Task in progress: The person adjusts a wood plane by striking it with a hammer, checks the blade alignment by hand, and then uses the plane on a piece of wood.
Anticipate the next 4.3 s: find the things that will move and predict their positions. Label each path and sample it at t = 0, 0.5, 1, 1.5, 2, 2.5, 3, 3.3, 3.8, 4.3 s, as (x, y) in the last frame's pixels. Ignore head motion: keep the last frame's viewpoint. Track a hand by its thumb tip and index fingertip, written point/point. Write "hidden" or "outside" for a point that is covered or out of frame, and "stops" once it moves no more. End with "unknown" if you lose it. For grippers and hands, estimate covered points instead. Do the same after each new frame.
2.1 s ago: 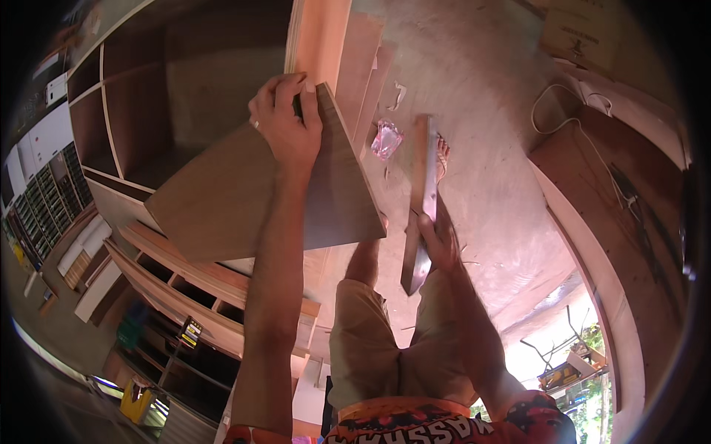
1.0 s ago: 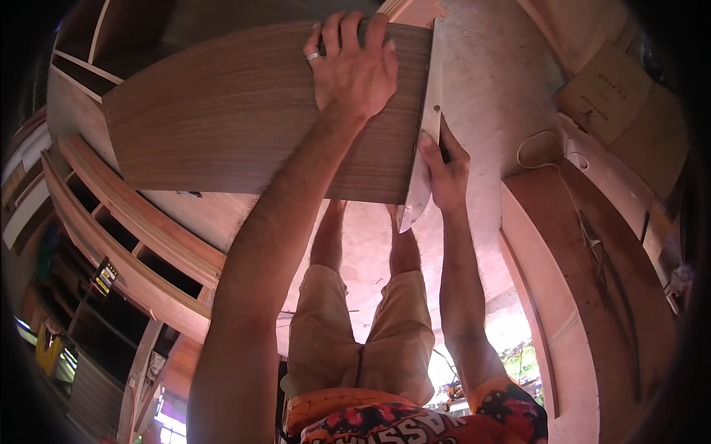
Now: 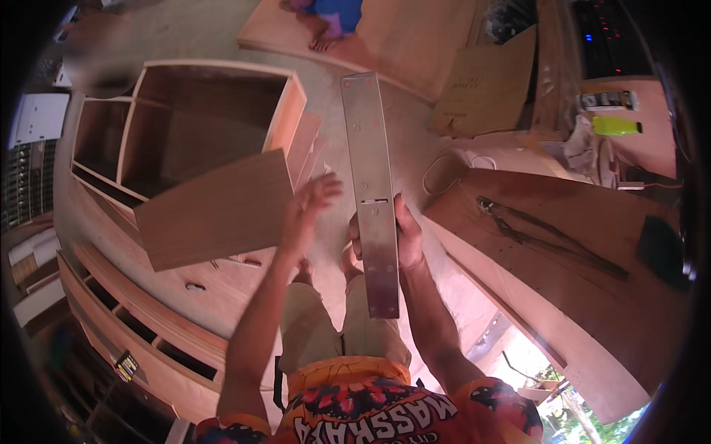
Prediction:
long metal-soled hand plane: (373, 194) (470, 139) (494, 4) outside hidden hidden hidden hidden hidden hidden
left hand: (323, 191)/(330, 176) (481, 112)/(466, 119) (510, 1)/(500, 18) outside unknown
right hand: (405, 194)/(358, 207) (491, 142)/(452, 148) (511, 13)/(505, 14) outside unknown

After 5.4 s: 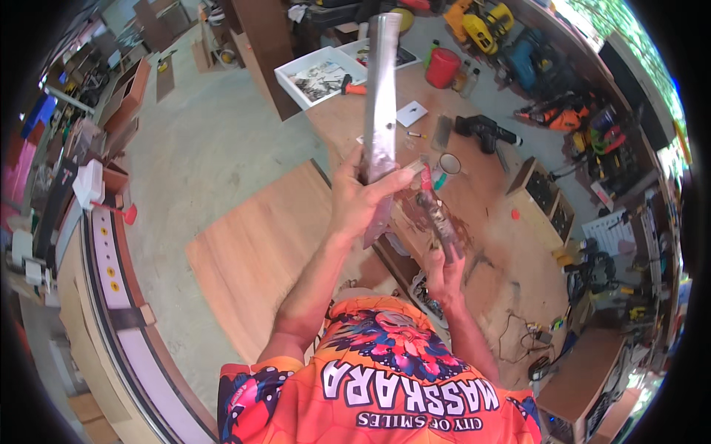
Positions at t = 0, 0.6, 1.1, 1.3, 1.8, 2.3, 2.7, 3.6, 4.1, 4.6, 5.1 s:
long metal-soled hand plane: (381, 133) (345, 155) (365, 151) (373, 146) (391, 145) (427, 148) (432, 154) (438, 148) (444, 156) (422, 159) (422, 156)
claw hammer with yellow and black handle: (442, 228) (455, 249) (465, 251) (459, 253) (445, 253) (463, 252) (476, 249) (466, 257) (478, 264) (473, 270) (470, 267)
left hand: (403, 175)/(389, 156) (336, 215)/(392, 186) (346, 202)/(402, 187) (351, 198)/(407, 187) (412, 164)/(412, 162) (452, 175)/(433, 169) (460, 173)/(434, 167) (458, 174)/(441, 169) (460, 177)/(444, 173) (388, 179)/(441, 189) (389, 185)/(442, 193)
right hand: (432, 248)/(429, 237) (452, 240)/(438, 260) (462, 236)/(448, 257) (458, 241)/(444, 263) (439, 270)/(447, 239) (455, 268)/(462, 242) (465, 259)/(465, 248) (460, 266)/(466, 244) (471, 259)/(468, 247) (479, 250)/(462, 263) (480, 254)/(463, 263)

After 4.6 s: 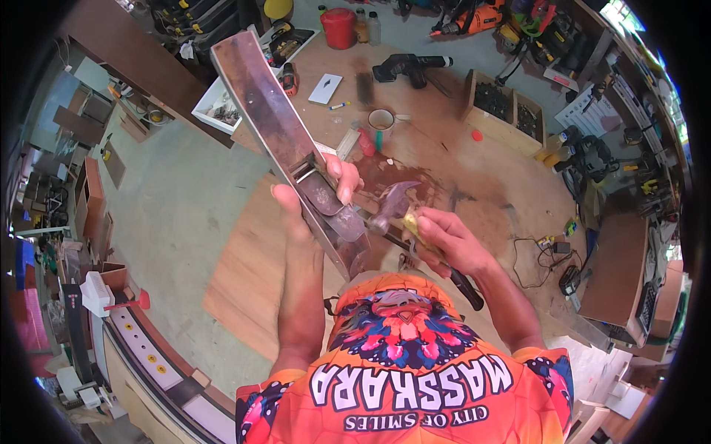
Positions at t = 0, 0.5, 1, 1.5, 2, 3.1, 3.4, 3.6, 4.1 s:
long metal-soled hand plane: (294, 155) (286, 155) (391, 192) (446, 229) (455, 211) (451, 218) (464, 219) stops
claw hammer with yellow and black handle: (422, 235) (418, 232) (517, 250) (525, 264) (525, 264) (524, 262) (548, 257) (509, 259) (500, 238)
left hand: (265, 197)/(336, 171) (262, 207)/(334, 178) (406, 199)/(410, 195) (465, 240)/(467, 234) (444, 239)/(438, 230) (486, 228)/(480, 218) (475, 230)/(469, 204) (471, 230)/(466, 205) (472, 228)/(465, 210)
right hand: (423, 209)/(412, 228) (425, 214)/(413, 228) (510, 241)/(517, 241) (461, 265)/(474, 247) (457, 245)/(472, 235) (519, 256)/(529, 259) (542, 252)/(549, 255) (506, 253)/(509, 250) (493, 233)/(502, 222)

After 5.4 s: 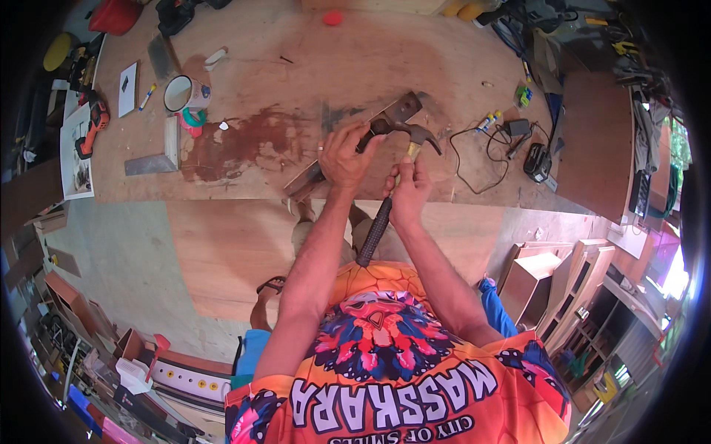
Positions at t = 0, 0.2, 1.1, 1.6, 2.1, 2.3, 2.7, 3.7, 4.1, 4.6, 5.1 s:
long metal-soled hand plane: (355, 142) (355, 140) (359, 137) (322, 126) (321, 106) (337, 84) (386, 72) (344, 150) (346, 147) (342, 150) (337, 155)
claw hammer with yellow and black handle: (400, 178) (404, 176) (457, 155) (459, 164) (459, 164) (459, 164) (459, 164) (459, 164) (456, 160) (433, 141) (409, 120)
left hand: (380, 138)/(367, 125) (380, 137)/(367, 125) (338, 169)/(322, 143) (319, 159)/(302, 128) (368, 178)/(282, 112) (436, 237)/(237, 96) (490, 266)/(499, 97) (345, 167)/(338, 126) (364, 149)/(355, 126) stops
right hand: (405, 157)/(400, 161) (409, 153)/(404, 155) (436, 140)/(452, 116) (355, 168)/(359, 140) (379, 134)/(340, 129) (416, 146)/(352, 125) (456, 159)/(378, 115) (370, 160)/(361, 128) (448, 145)/(463, 140) (415, 124)/(414, 116) (407, 119)/(404, 112)

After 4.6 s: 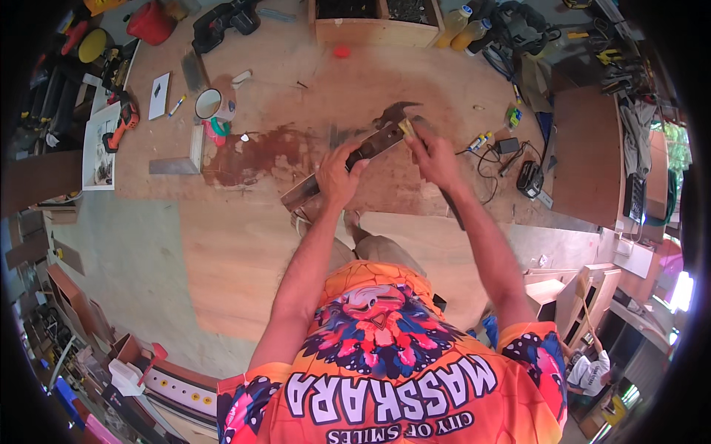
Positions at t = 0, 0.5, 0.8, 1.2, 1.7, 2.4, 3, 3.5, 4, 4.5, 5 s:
long metal-soled hand plane: (347, 165) (342, 169) (343, 168) (347, 165) (342, 166) (337, 170) (338, 159) (351, 183) (372, 208) (355, 180) (342, 161)
claw hammer with yellow and black handle: (422, 153) (401, 135) (404, 133) (423, 143) (431, 159) (447, 201) stops
left hand: (367, 162)/(356, 146) (367, 162)/(357, 146) (366, 162)/(357, 146) (366, 162)/(358, 146) (363, 166)/(352, 145) (302, 195)/(269, 182) (354, 181)/(334, 146) (370, 208)/(350, 156) (352, 190)/(372, 179) (326, 179)/(324, 150) (350, 180)/(336, 145)
right hand: (409, 141)/(409, 135) (402, 137)/(400, 132) (402, 137)/(397, 127) (411, 138)/(411, 130) (422, 160)/(424, 153) (370, 179)/(368, 155) (380, 160)/(333, 176) (384, 159)/(320, 175) (407, 163)/(339, 191) (372, 166)/(342, 174) (370, 168)/(364, 142)

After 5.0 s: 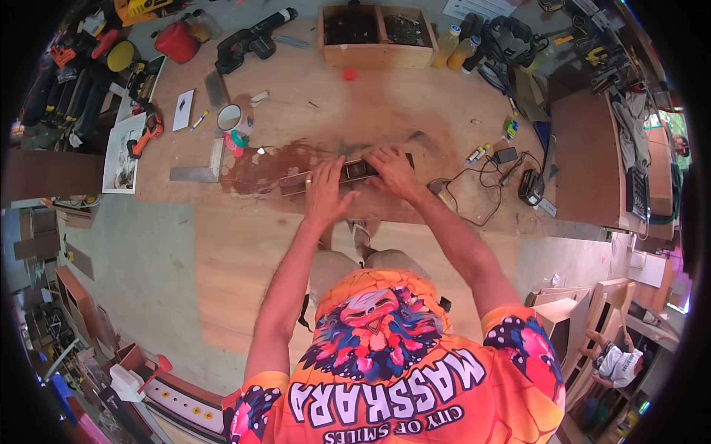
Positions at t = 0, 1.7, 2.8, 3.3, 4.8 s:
claw hammer with yellow and black handle: (447, 198) (418, 167) (417, 152) (398, 135) (450, 193)
left hand: (355, 190)/(341, 157) (372, 175)/(367, 154) (371, 176)/(366, 154) (371, 174)/(365, 153) (358, 188)/(345, 166)
right hand: (374, 181)/(367, 156) (411, 159)/(411, 143) (413, 159)/(411, 145) (396, 142)/(394, 132) (433, 176)/(438, 165)

